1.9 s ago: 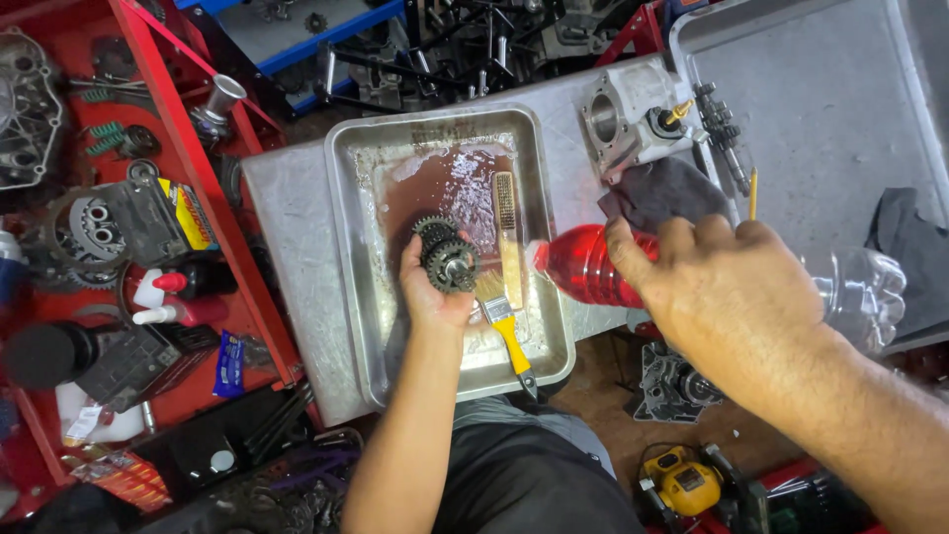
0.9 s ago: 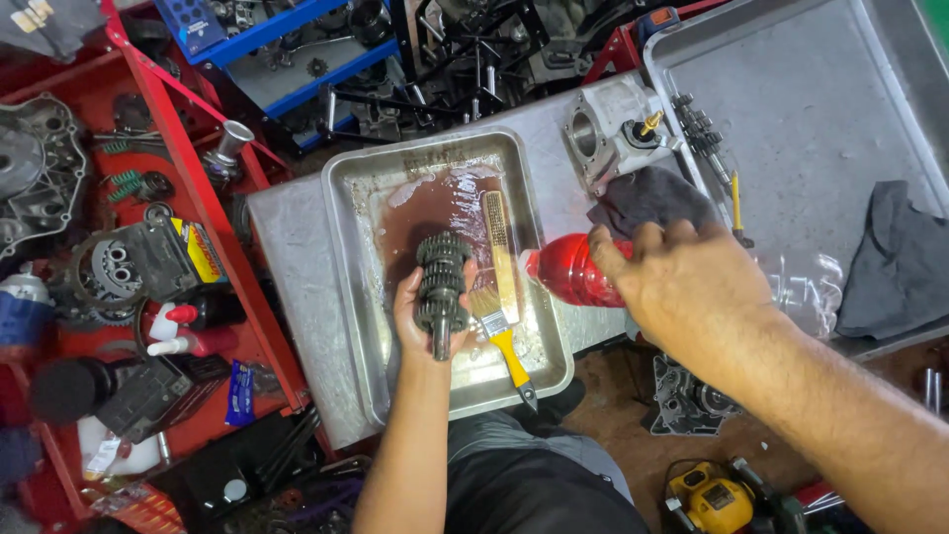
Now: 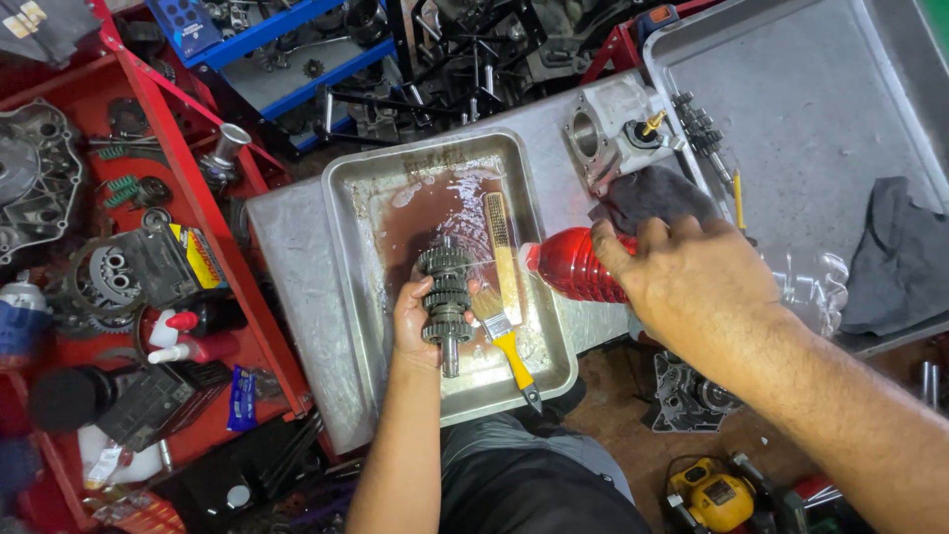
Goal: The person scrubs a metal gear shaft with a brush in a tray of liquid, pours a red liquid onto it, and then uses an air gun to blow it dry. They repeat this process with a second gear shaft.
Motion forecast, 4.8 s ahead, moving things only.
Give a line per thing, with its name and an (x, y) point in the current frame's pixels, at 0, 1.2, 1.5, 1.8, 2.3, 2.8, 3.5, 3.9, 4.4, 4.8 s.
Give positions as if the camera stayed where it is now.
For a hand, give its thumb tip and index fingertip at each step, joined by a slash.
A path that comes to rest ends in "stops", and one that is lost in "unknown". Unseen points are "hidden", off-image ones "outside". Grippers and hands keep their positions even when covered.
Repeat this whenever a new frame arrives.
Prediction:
metal gear shaft: (446, 298) (425, 310) (416, 312) (431, 317) (435, 311) (438, 296) (427, 306) (435, 300) (429, 295) (436, 305)
clear plastic bottle of red liquid: (682, 277) (614, 219) stops
yellow-handled paintbrush: (507, 346) (507, 346) (502, 328) (462, 289) (457, 279) (447, 279) (473, 251) (463, 257) (493, 247) (469, 286)
left hand: (429, 283)/(435, 260) (408, 298)/(401, 266) (410, 308)/(400, 267) (412, 283)/(423, 270) (434, 295)/(420, 262) (461, 304)/(437, 264) (442, 308)/(416, 269) (456, 321)/(419, 257) (446, 313)/(402, 259) (410, 281)/(440, 285)
right hand: (651, 326)/(604, 225) (545, 332)/(544, 315) (493, 319)/(480, 316) (440, 299)/(436, 280) (446, 289)/(450, 285) (454, 294)/(447, 281) (456, 265)/(454, 249) (444, 279)/(439, 262) (483, 259)/(483, 244) (446, 301)/(441, 283)

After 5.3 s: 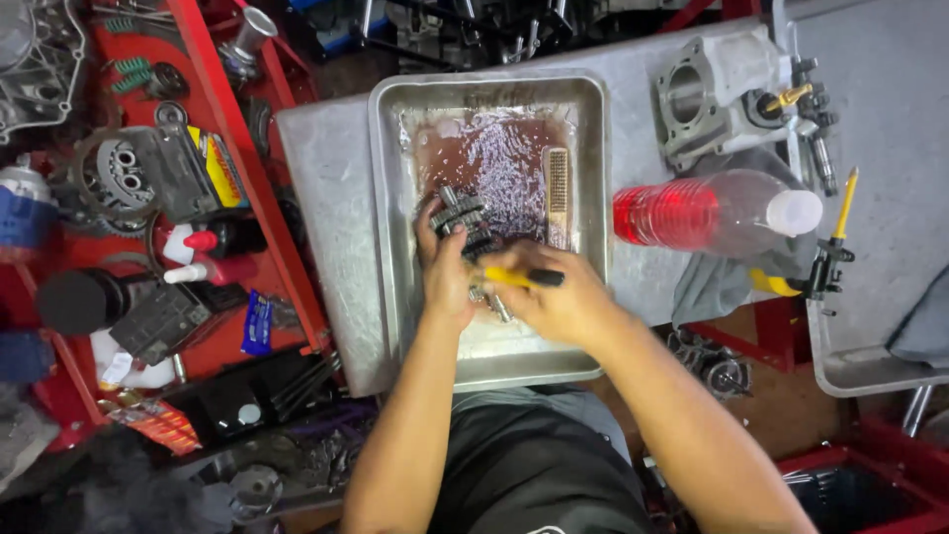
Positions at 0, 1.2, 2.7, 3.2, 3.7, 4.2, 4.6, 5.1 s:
metal gear shaft: (467, 240) (465, 258) (454, 248) (457, 252) (472, 244) (476, 236) (477, 247) (487, 274)
yellow-handled paintbrush: (512, 277) (549, 271) (548, 299) (562, 256) (566, 291) (515, 351) (577, 327) (558, 257)
left hand: (454, 224)/(433, 200) (437, 238)/(461, 224) (438, 219)/(411, 222) (432, 220)/(422, 222) (445, 209)/(484, 222) (443, 206)/(486, 209) (440, 210)/(480, 217) (458, 225)/(465, 217)
right hand: (489, 283)/(497, 264) (517, 279)/(515, 260) (517, 303)/(520, 285) (540, 258)/(547, 241) (526, 290)/(525, 269) (492, 330)/(489, 313) (547, 318)/(551, 306) (542, 256)/(541, 243)

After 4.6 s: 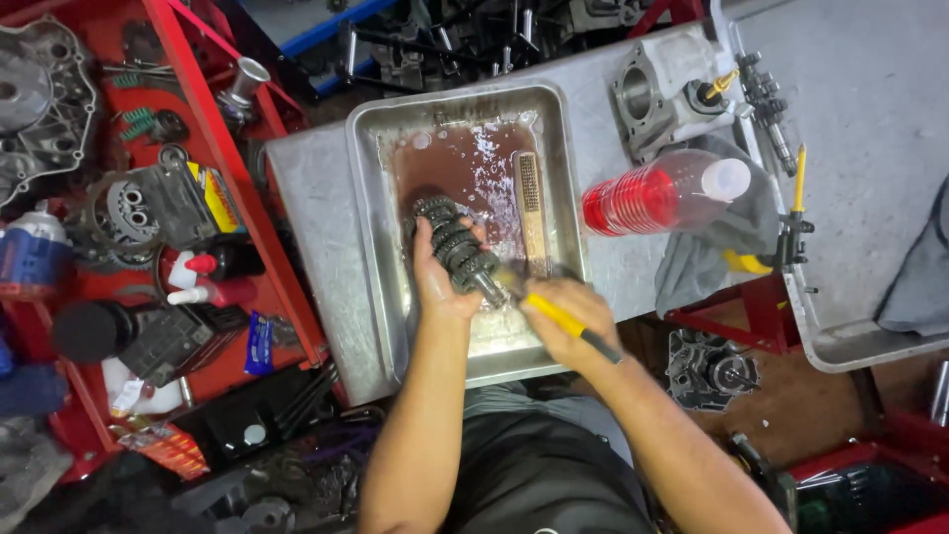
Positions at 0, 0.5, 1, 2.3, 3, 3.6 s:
metal gear shaft: (458, 251) (470, 276) (446, 276) (496, 256) (468, 256) (460, 259)
clear plastic bottle of red liquid: (666, 194) (666, 194) (666, 194) (735, 258) (713, 249) (728, 279)
yellow-handled paintbrush: (553, 313) (528, 247) (527, 331) (535, 344) stops
left hand: (420, 218)/(459, 222) (438, 230)/(445, 224) (428, 240)/(422, 223) (503, 282)/(493, 231) (458, 216)/(473, 224) (430, 236)/(465, 232)
right hand: (521, 304)/(524, 293) (511, 247)/(509, 234) (538, 313)/(513, 293) (734, 299)/(649, 209) (678, 271)/(633, 210) (718, 320)/(650, 230)

